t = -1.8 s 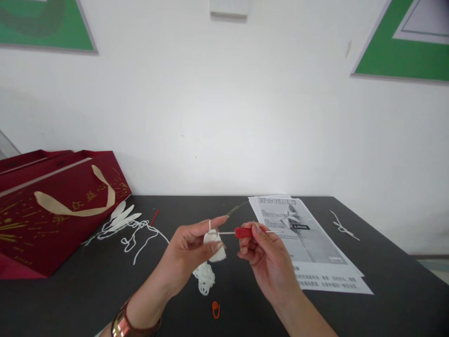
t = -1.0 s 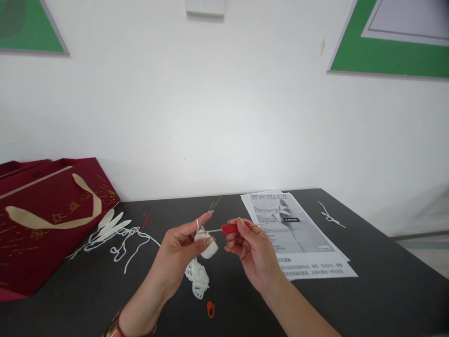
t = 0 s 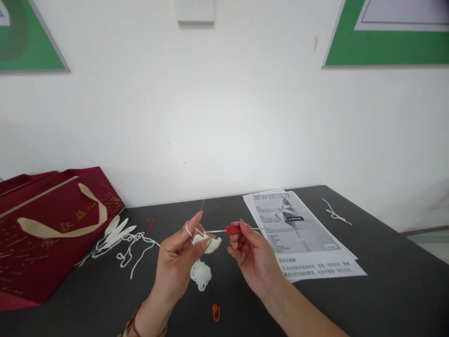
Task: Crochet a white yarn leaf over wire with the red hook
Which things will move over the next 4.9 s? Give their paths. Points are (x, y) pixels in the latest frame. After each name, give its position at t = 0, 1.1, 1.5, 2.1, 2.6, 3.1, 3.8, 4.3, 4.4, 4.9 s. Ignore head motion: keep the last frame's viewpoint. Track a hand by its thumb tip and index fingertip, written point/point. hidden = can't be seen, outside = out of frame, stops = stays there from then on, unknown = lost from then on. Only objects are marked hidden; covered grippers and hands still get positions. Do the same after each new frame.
red crochet hook: (235, 230) (221, 248) (225, 239) (227, 238) (229, 245) (230, 235) (246, 237) (250, 239) (251, 242) (230, 274)
white crocheted leaf on wire: (208, 242) (206, 246) (205, 242) (202, 240) (199, 239) (197, 244) (205, 264) (206, 263) (206, 263) (203, 246)
small white yarn ball: (201, 274) (203, 281) (196, 279) (195, 278) (192, 277) (186, 278) (190, 282) (193, 281) (194, 282) (193, 265)
left hand: (207, 239)/(198, 215) (209, 236)/(205, 211) (202, 231)/(200, 208) (198, 227)/(191, 206) (194, 227)/(184, 205) (196, 230)/(192, 206) (212, 249)/(208, 219) (213, 249)/(208, 220) (212, 246)/(208, 220) (208, 240)/(208, 246)
right hand: (241, 221)/(234, 224) (231, 266)/(217, 253) (229, 240)/(225, 233) (231, 240)/(228, 231) (232, 249)/(228, 237) (237, 233)/(230, 229) (255, 228)/(244, 235) (257, 232)/(246, 239) (256, 237)/(244, 242) (231, 280)/(214, 268)

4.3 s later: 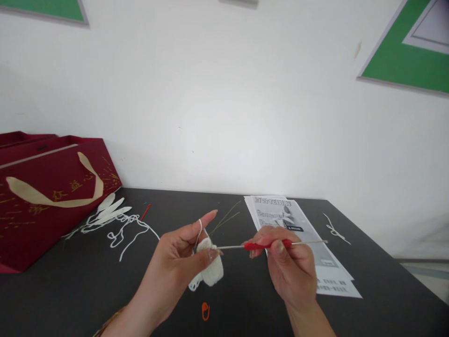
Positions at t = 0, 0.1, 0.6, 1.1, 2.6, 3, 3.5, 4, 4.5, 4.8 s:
red crochet hook: (265, 245) (266, 248) (240, 279) (232, 261) (235, 263) (268, 262) (255, 238) (247, 231) (242, 232) (237, 232)
white crocheted leaf on wire: (210, 262) (211, 261) (208, 243) (218, 225) (221, 232) (222, 258) (226, 270) (214, 241) (219, 245) (217, 244)
small white yarn ball: (196, 280) (196, 280) (196, 262) (196, 279) (191, 274) (192, 277) (192, 281) (193, 276) (197, 279) (200, 277)
left hand: (221, 248)/(216, 215) (219, 245)/(216, 215) (214, 237)/(214, 243) (215, 229)/(216, 209) (212, 232)/(218, 209) (214, 251)/(221, 238) (217, 261)/(226, 232) (218, 239)/(225, 223) (220, 236)/(218, 217) (216, 234)/(213, 227)
right hand: (274, 239)/(261, 244) (272, 244)/(258, 246) (237, 285)/(224, 271) (230, 279)/(220, 262) (238, 271)/(226, 260) (260, 261)/(249, 258) (261, 224)/(254, 234) (254, 221)/(245, 227) (248, 223)/(242, 224) (242, 225)/(238, 226)

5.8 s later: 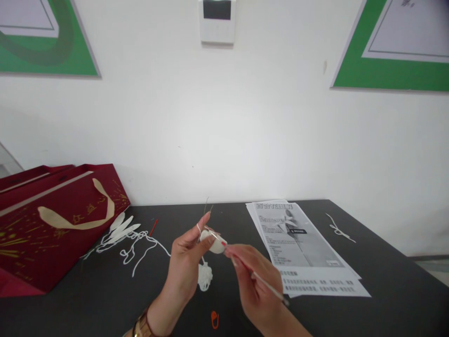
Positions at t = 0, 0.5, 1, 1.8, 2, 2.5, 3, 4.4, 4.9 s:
red crochet hook: (239, 259) (242, 257) (245, 258) (250, 253) (250, 249) (250, 257) (252, 255) (257, 244) (251, 249)
white crocheted leaf on wire: (213, 242) (203, 248) (191, 259) (191, 265) (193, 265) (189, 270) (191, 271) (204, 263) (206, 261)
small white yarn ball: (204, 276) (197, 274) (185, 280) (181, 284) (182, 283) hidden hidden (190, 284) (190, 283)
left hand: (214, 235)/(207, 215) (204, 238)/(207, 212) (196, 248)/(205, 218) (197, 261)/(210, 225) (200, 260)/(210, 224) (196, 260)/(213, 228) (196, 264)/(215, 231) (210, 258)/(218, 235) (213, 254)/(215, 223)
right hand: (236, 259)/(228, 246) (242, 261)/(234, 254) (249, 263)/(239, 256) (257, 252)/(248, 251) (256, 247)/(248, 245) (256, 261)/(246, 261) (258, 259)/(250, 258) (262, 239)/(254, 242) (256, 247)/(248, 245)

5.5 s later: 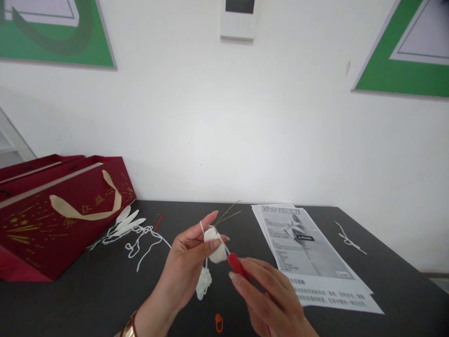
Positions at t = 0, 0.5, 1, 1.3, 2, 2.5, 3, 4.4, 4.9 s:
red crochet hook: (240, 269) (239, 271) (238, 266) (255, 250) (252, 245) (253, 247) (251, 241) (259, 255) (261, 259)
white crocheted leaf on wire: (215, 245) (210, 256) (226, 239) (223, 240) (220, 242) (223, 241) (225, 235) (216, 257) (210, 269)
small white yarn ball: (203, 282) (199, 281) (207, 282) (206, 276) (205, 270) (205, 272) (207, 270) (197, 269) (192, 276)
left hand: (219, 239)/(216, 214) (216, 241)/(219, 220) (218, 234)/(208, 209) (217, 232)/(205, 204) (215, 230)/(213, 209) (216, 230)/(209, 203) (219, 234)/(209, 207) (210, 240)/(213, 209) (207, 251)/(217, 216)
right hand: (248, 293)/(234, 277) (248, 284)/(232, 274) (248, 290)/(235, 273) (256, 253)/(247, 245) (254, 244)/(247, 237) (254, 249)/(247, 242) (254, 239)/(248, 234) (263, 258)/(257, 254) (266, 264)/(260, 261)

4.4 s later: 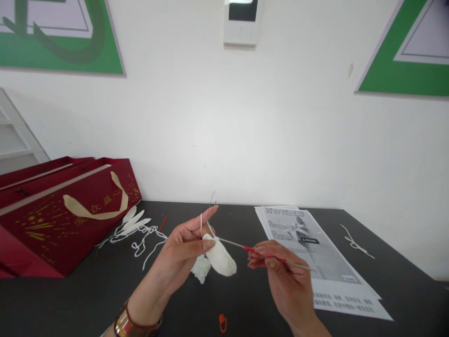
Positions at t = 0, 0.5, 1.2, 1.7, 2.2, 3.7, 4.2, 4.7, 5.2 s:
red crochet hook: (262, 255) (264, 259) (260, 247) (252, 239) (247, 259) (269, 252) (254, 240) (254, 242) (257, 243)
white crocheted leaf on wire: (220, 256) (214, 268) (226, 266) (228, 242) (231, 244) (218, 276) (232, 251) (234, 254) (237, 253)
small white yarn ball: (201, 268) (197, 274) (201, 276) (208, 278) (214, 282) (202, 282) (211, 280) (215, 282) (220, 283)
left hand: (214, 240)/(216, 209) (211, 250)/(220, 216) (222, 254)/(226, 223) (228, 239)/(228, 219) (228, 237)/(218, 212) (218, 260)/(228, 225) (233, 248)/(225, 216) (237, 252)/(226, 218) (236, 251)/(225, 218)
right hand: (266, 258)/(260, 254) (269, 264)/(263, 260) (267, 239)/(261, 240) (261, 235)/(253, 233) (247, 265)/(239, 252) (277, 249)/(269, 249) (263, 235)/(254, 234) (262, 235)/(254, 235) (253, 239)/(246, 238)

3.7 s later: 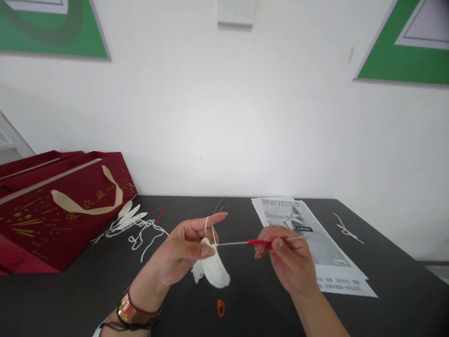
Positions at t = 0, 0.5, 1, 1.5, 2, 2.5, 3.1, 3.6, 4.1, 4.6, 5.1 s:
red crochet hook: (265, 241) (250, 229) (250, 231) (254, 232) (248, 234) (250, 235) (255, 231) (258, 230) (257, 230) (254, 234) (253, 229)
white crocheted leaf on wire: (215, 265) (228, 241) (231, 243) (234, 243) (223, 242) (229, 238) (235, 234) (238, 233) (236, 233) (234, 234) (232, 237)
small white yarn ball: (199, 271) (208, 269) (212, 270) (217, 271) (210, 268) (214, 270) (214, 271) (216, 273) (217, 271) (219, 271) (215, 263)
left hand: (215, 249)/(225, 215) (229, 238)/(222, 207) (233, 241)/(223, 209) (232, 240)/(222, 210) (221, 234)/(218, 213) (224, 230)/(217, 211) (219, 224)/(221, 212) (214, 222)/(219, 214) (210, 219)/(213, 216) (230, 230)/(221, 205) (227, 229)/(221, 208)
right hand: (273, 237)/(266, 238) (259, 224)/(250, 224) (259, 224)/(251, 225) (250, 228)/(243, 228) (245, 229)/(241, 234) (242, 232)/(241, 232) (249, 228)/(246, 228) (251, 226)/(248, 228) (252, 227)/(249, 226) (250, 231)/(245, 229) (254, 224)/(248, 224)

